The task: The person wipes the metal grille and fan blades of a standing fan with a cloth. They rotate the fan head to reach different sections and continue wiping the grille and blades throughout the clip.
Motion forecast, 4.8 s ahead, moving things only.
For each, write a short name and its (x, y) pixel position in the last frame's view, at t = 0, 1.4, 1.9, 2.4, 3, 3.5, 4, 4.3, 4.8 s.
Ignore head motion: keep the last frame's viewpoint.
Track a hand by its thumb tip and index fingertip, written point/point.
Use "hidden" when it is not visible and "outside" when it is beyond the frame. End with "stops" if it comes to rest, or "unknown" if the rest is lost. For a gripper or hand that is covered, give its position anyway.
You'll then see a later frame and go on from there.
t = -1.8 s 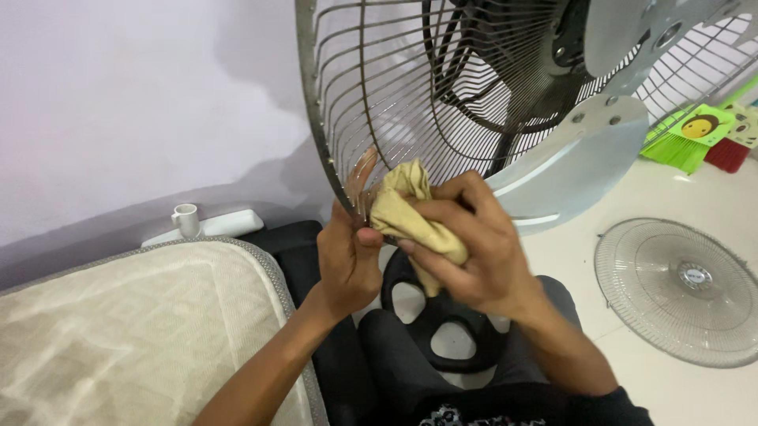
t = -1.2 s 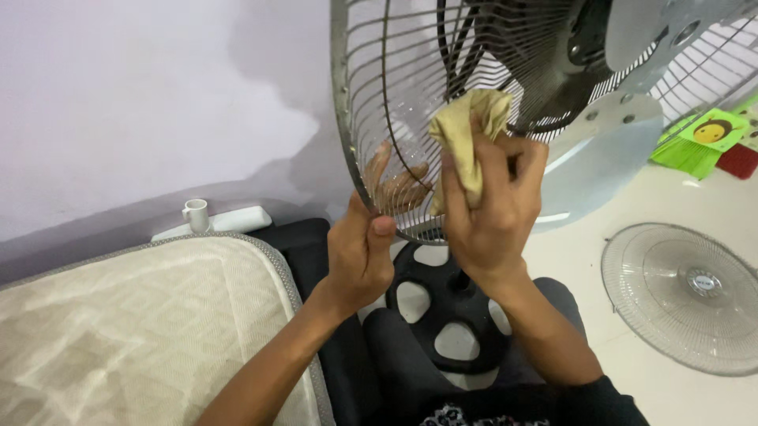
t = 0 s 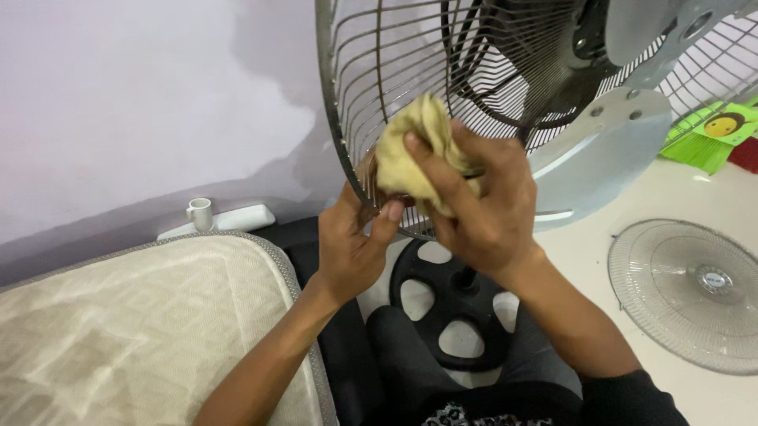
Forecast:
yellow cloth: (420, 148) (463, 105) (415, 168) (489, 95) (459, 103) (417, 156) (492, 91) (534, 95) (423, 164)
standing fan with metal blades: (551, 80) (550, 74) (557, 70) (558, 66) (551, 70) (552, 76) (565, 74) (586, 75) (555, 74)
left hand: (397, 205)/(380, 149) (399, 218)/(388, 141) (391, 209)/(392, 146) (392, 191)/(386, 150) (392, 194)/(388, 137) (392, 205)/(388, 157) (392, 194)/(385, 142) (399, 206)/(395, 147) (373, 203)/(396, 147)
right hand: (409, 179)/(412, 141) (447, 149)/(461, 98) (412, 206)/(416, 155) (475, 117)/(491, 92) (450, 142)/(463, 108) (414, 197)/(419, 144) (500, 128)/(498, 93) (514, 126)/(542, 88) (424, 204)/(432, 152)

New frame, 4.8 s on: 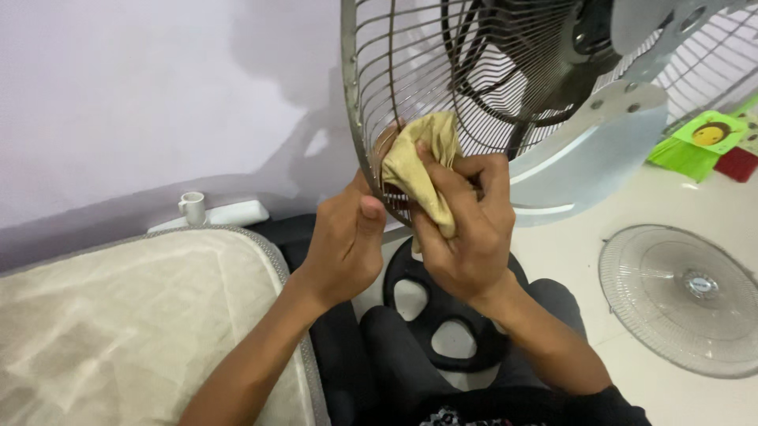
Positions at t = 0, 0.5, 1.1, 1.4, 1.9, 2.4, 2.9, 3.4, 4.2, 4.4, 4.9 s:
yellow cloth: (420, 163) (418, 156) (485, 108) (529, 86) (468, 120) (425, 171) (404, 125) (452, 96) (526, 82) (490, 106) (438, 166)
standing fan with metal blades: (554, 73) (559, 77) (567, 74) (595, 73) (574, 71) (569, 74) (574, 49) (579, 48) (588, 36) (566, 67) (584, 73)
left hand: (371, 200)/(394, 145) (381, 189)/(384, 141) (384, 194)/(389, 140) (378, 192)/(386, 138) (386, 196)/(393, 137) (385, 188)/(386, 137) (380, 182)/(382, 136) (384, 186)/(380, 121) (372, 184)/(370, 119) (374, 182)/(371, 117) (375, 170)/(368, 115)
right hand: (421, 203)/(430, 151) (427, 199)/(424, 150) (481, 144)/(496, 101) (509, 128)/(532, 80) (454, 163)/(471, 109) (427, 215)/(424, 165) (408, 162)/(404, 114) (450, 129)/(453, 82) (522, 114)/(552, 70) (474, 130)/(505, 87) (434, 204)/(445, 154)

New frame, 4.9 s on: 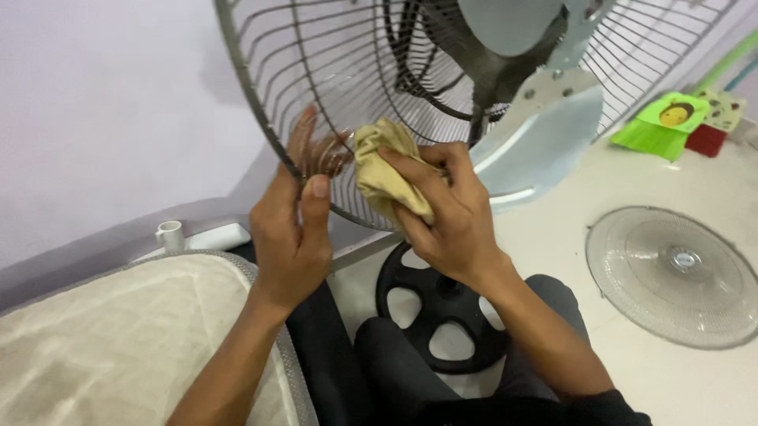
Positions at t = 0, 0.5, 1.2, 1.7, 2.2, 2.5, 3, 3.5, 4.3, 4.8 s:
yellow cloth: (388, 168) (527, 160) (504, 174) (499, 176) (483, 208) (490, 183) outside (331, 31) outside outside
standing fan with metal blades: (488, 69) (515, 87) (533, 100) (556, 19) (556, 19) (556, 19) (579, 26) (558, 17) (575, 16) outside
left hand: (319, 176)/(310, 124) (436, 268)/(436, 241) (433, 235)/(426, 209) (379, 271)/(371, 260) (423, 291)/(420, 269) (413, 270)/(418, 233) (229, 8)/outside outside (239, 7)/outside (253, 4)/outside
right hand: (391, 205)/(391, 156) (522, 188)/(550, 154) (504, 204)/(531, 168) (504, 211)/(515, 164) (490, 235)/(502, 181) (498, 214)/(512, 148) (375, 40)/outside (320, 80)/outside (369, 28)/outside (500, 33)/outside

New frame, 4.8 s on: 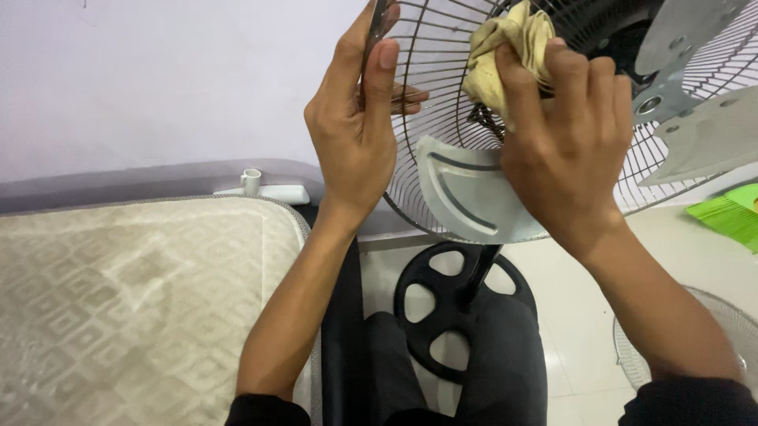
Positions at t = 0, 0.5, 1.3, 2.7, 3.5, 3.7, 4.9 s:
yellow cloth: (507, 59) (429, 44) (513, 60) (447, 49) outside outside (492, 41)
standing fan with metal blades: (616, 77) (596, 90) (610, 66) (604, 70) outside outside outside
left hand: (384, 54)/(381, 8) (369, 71)/outside (374, 56)/(380, 15) (365, 57)/(369, 15) (385, 23)/outside (380, 43)/(383, 5) outside
right hand: (539, 88)/(517, 58) (438, 77)/(440, 12) (535, 97)/(529, 58) (473, 86)/(449, 31) (446, 26)/outside (455, 24)/outside (493, 77)/(497, 15)

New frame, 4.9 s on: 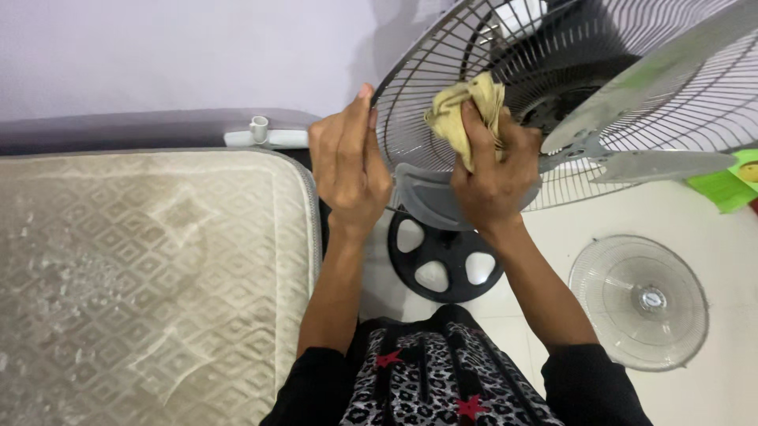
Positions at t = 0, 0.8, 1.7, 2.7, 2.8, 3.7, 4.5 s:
yellow cloth: (467, 116) (466, 139) (587, 68) (607, 37) (601, 43) (598, 87) (625, 66)
standing fan with metal blades: (551, 118) (569, 115) (588, 136) (582, 90) (570, 92) (604, 131) (623, 126)
left hand: (370, 109)/(364, 91) (446, 199)/(421, 181) (511, 87)/(541, 61) (543, 53)/(521, 6) (533, 57)/(509, 16) (559, 46)/(527, 2) (573, 71)/(541, 15)
right hand: (467, 136)/(469, 105) (464, 161)/(480, 126) (570, 103)/(612, 58) (588, 72)/(608, 26) (590, 73)/(602, 33) (607, 125)/(597, 91) (622, 100)/(629, 68)

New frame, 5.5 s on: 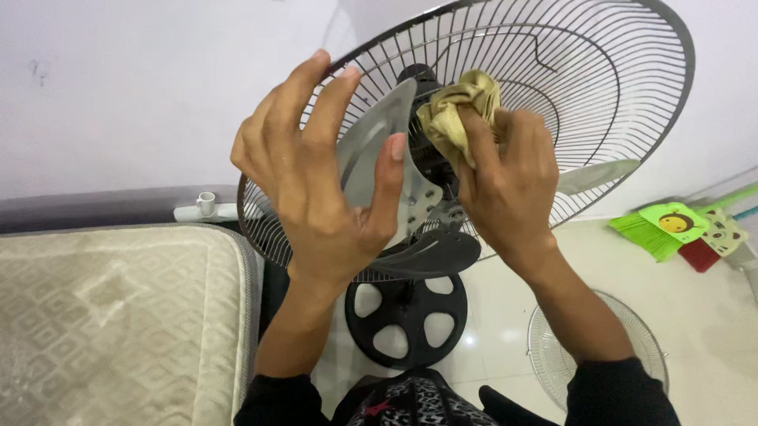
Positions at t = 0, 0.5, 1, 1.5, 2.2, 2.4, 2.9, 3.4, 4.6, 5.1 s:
yellow cloth: (457, 114) (456, 150) (539, 69) (491, 120) (538, 80) (499, 115) (484, 154) (550, 91) (555, 119) (486, 149)
standing fan with metal blades: (436, 178) (445, 191) (456, 164) (470, 172) (481, 179) (485, 184) (447, 196) (459, 166) (460, 173) (462, 163)
left hand: (396, 131)/(345, 77) (429, 95)/(377, 27) (448, 89)/(413, 15) (440, 101)/(425, 31) (447, 101)/(444, 39) (459, 102)/(447, 44) (455, 97)/(432, 20) (432, 123)/(431, 42) (446, 161)/(384, 135) (440, 135)/(400, 142)
right hand: (446, 140)/(467, 109) (454, 184)/(461, 145) (546, 118)/(559, 67) (478, 149)/(496, 121) (520, 112)/(546, 78) (490, 141)/(504, 111) (479, 173)/(477, 138) (546, 122)/(553, 85) (543, 148)/(564, 122) (485, 177)/(490, 150)

